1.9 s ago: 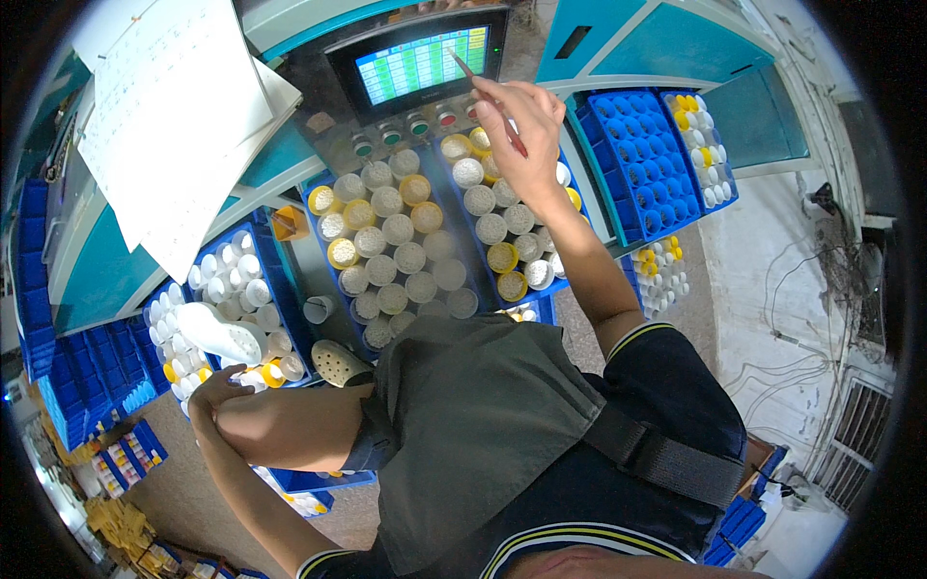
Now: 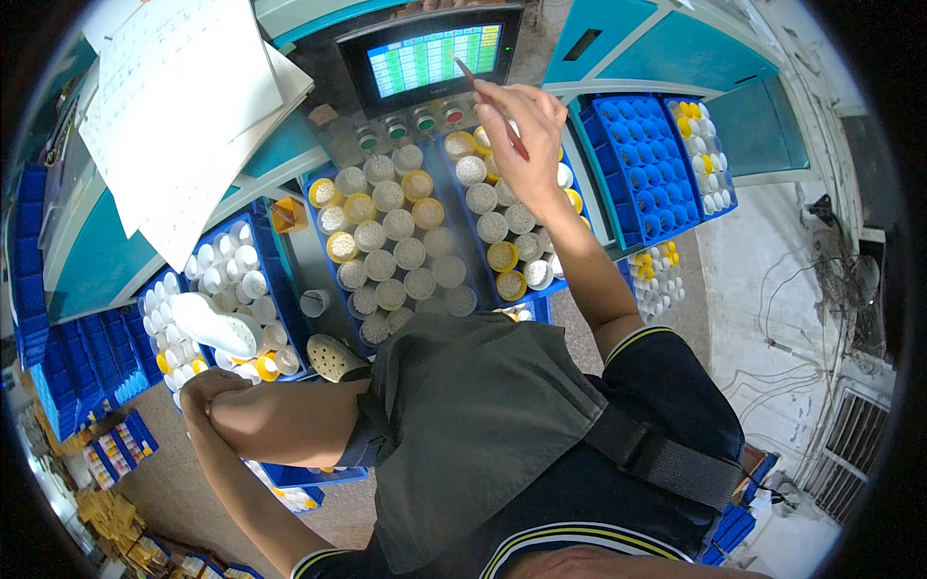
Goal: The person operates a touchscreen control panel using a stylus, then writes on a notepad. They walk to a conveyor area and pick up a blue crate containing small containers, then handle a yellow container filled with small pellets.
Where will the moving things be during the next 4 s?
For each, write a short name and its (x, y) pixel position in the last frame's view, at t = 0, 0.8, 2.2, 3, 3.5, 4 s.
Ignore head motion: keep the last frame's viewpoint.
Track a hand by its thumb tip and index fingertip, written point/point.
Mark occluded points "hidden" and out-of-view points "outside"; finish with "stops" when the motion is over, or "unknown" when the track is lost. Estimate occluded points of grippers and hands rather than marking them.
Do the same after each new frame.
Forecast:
red stylus pen: (492, 107) (494, 109) (481, 94) (483, 94) (475, 131) (520, 103)
right hand: (481, 110)/(481, 88) (479, 116)/(483, 91) (468, 100)/(469, 77) (470, 101)/(471, 78) (461, 136)/(463, 119) (509, 108)/(515, 86)

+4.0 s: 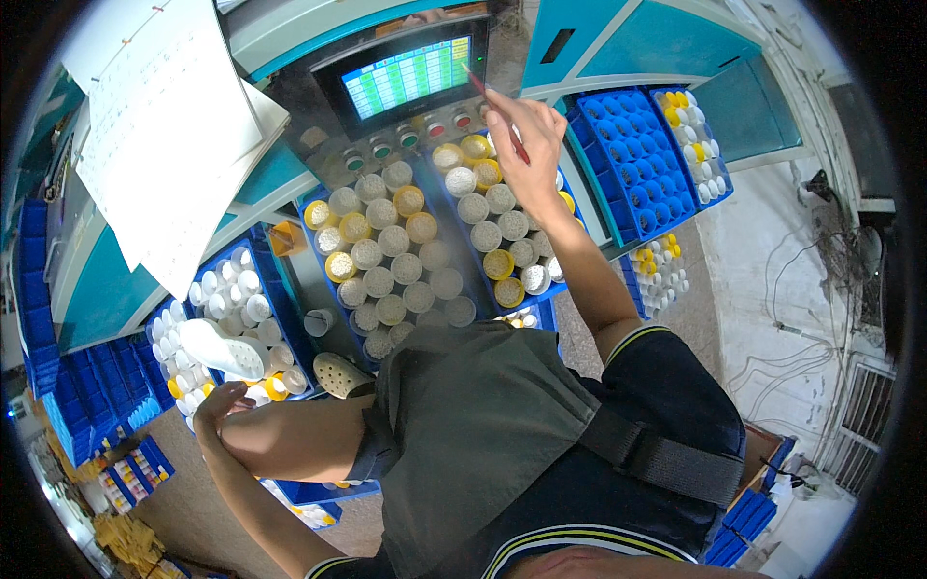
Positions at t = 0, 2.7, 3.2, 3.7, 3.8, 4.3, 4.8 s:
red stylus pen: (497, 111) (500, 119) (454, 127) (487, 102) (488, 103) (489, 119) (495, 125)
right hand: (487, 118)/(491, 96) (491, 117)/(489, 101) (447, 133)/(443, 114) (484, 102)/(475, 84) (483, 104)/(477, 88) (479, 120)/(475, 104) (488, 126)/(485, 113)

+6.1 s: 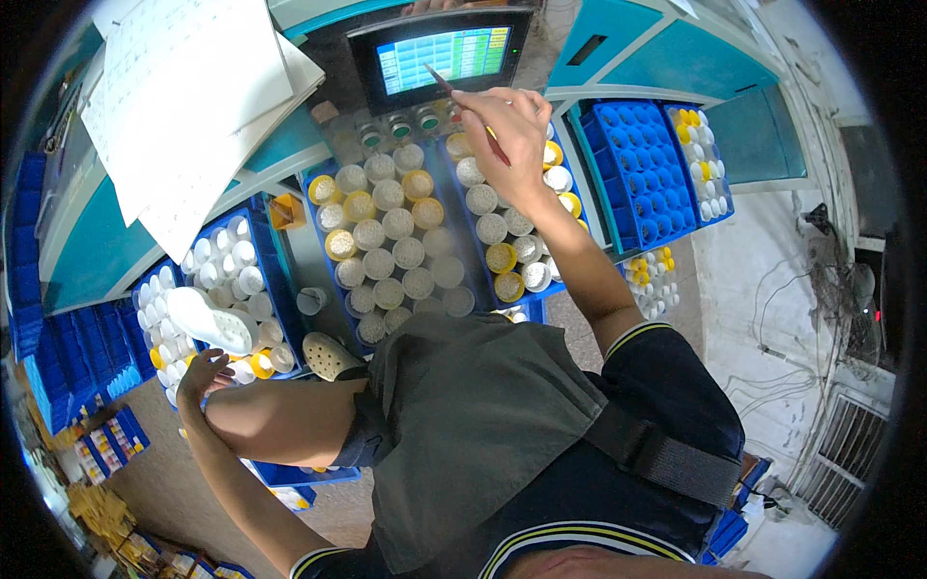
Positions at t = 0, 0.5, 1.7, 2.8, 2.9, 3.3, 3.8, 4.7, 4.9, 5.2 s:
red stylus pen: (469, 113) (468, 112) (469, 102) (529, 101) (528, 100) (513, 115) (487, 120) (517, 121) (517, 117) (508, 118)
right hand: (465, 114)/(459, 96) (468, 116)/(462, 97) (463, 101)/(458, 84) (523, 104)/(523, 87) (522, 104)/(522, 86) (500, 113)/(505, 92) (477, 122)/(479, 102) (508, 122)/(511, 107) (510, 120)/(513, 104) (499, 116)/(499, 99)

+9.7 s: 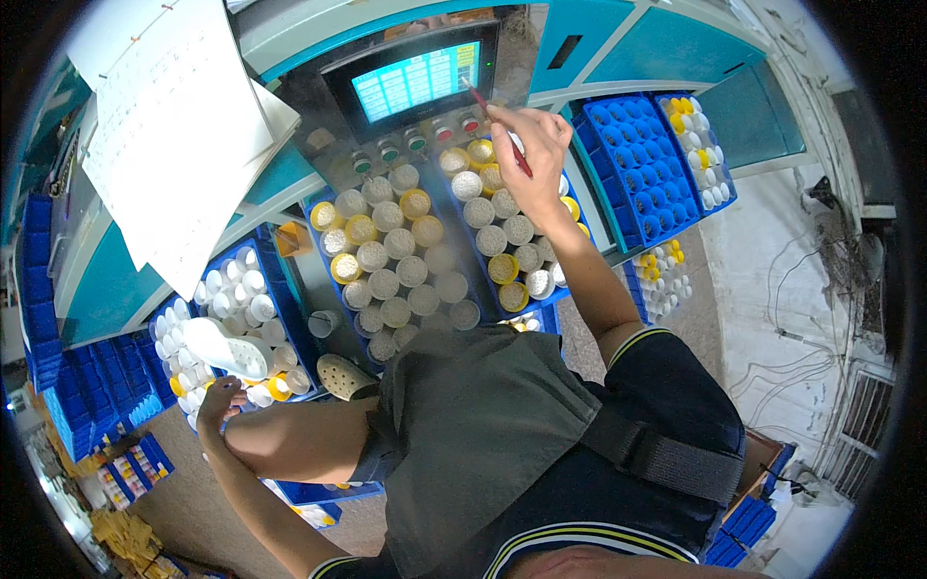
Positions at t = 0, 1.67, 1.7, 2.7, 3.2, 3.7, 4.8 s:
red stylus pen: (500, 126) (496, 123) (498, 126) (474, 136) (503, 108) (505, 128) (458, 126)
left hand: (237, 381)/(236, 379) (235, 380)/(236, 380) (235, 380)/(236, 379) (238, 380)/(236, 379) (236, 379)/(237, 379) (237, 379)/(235, 378) (255, 397)/(248, 383)
right hand: (493, 129)/(495, 112) (488, 125)/(487, 109) (488, 126)/(487, 110) (465, 136)/(462, 120) (492, 106)/(493, 90) (498, 129)/(495, 116) (451, 126)/(448, 110)

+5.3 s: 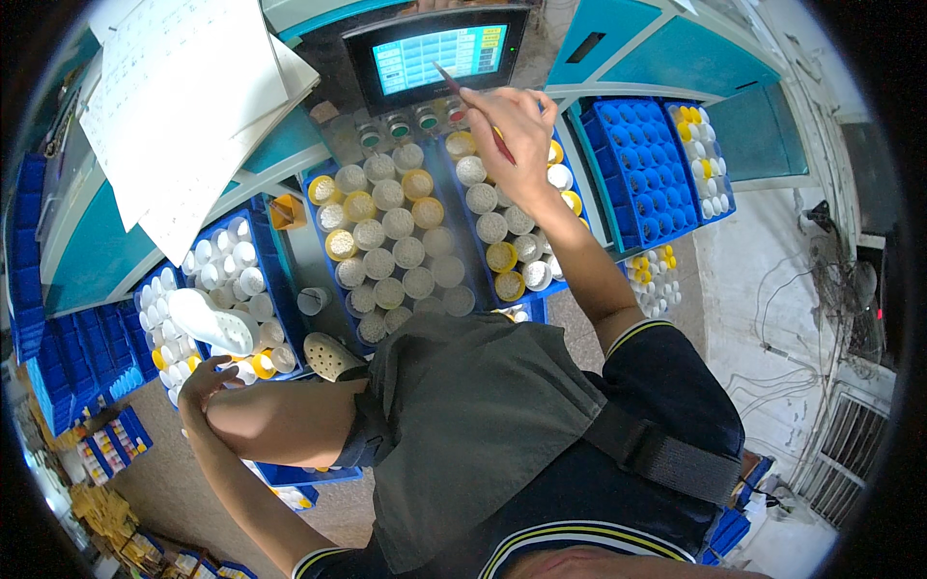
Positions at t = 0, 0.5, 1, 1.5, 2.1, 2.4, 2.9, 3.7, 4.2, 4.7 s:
red stylus pen: (477, 111) (479, 123) (458, 123) (489, 106) (485, 118) (479, 129) (488, 128) (466, 132) (457, 132) (469, 130)
right hand: (469, 114)/(467, 97) (471, 126)/(468, 109) (451, 123)/(446, 104) (479, 104)/(478, 88) (479, 121)/(478, 102) (473, 133)/(473, 116) (484, 131)/(482, 113) (460, 140)/(461, 121) (449, 142)/(450, 122) (462, 138)/(462, 117)

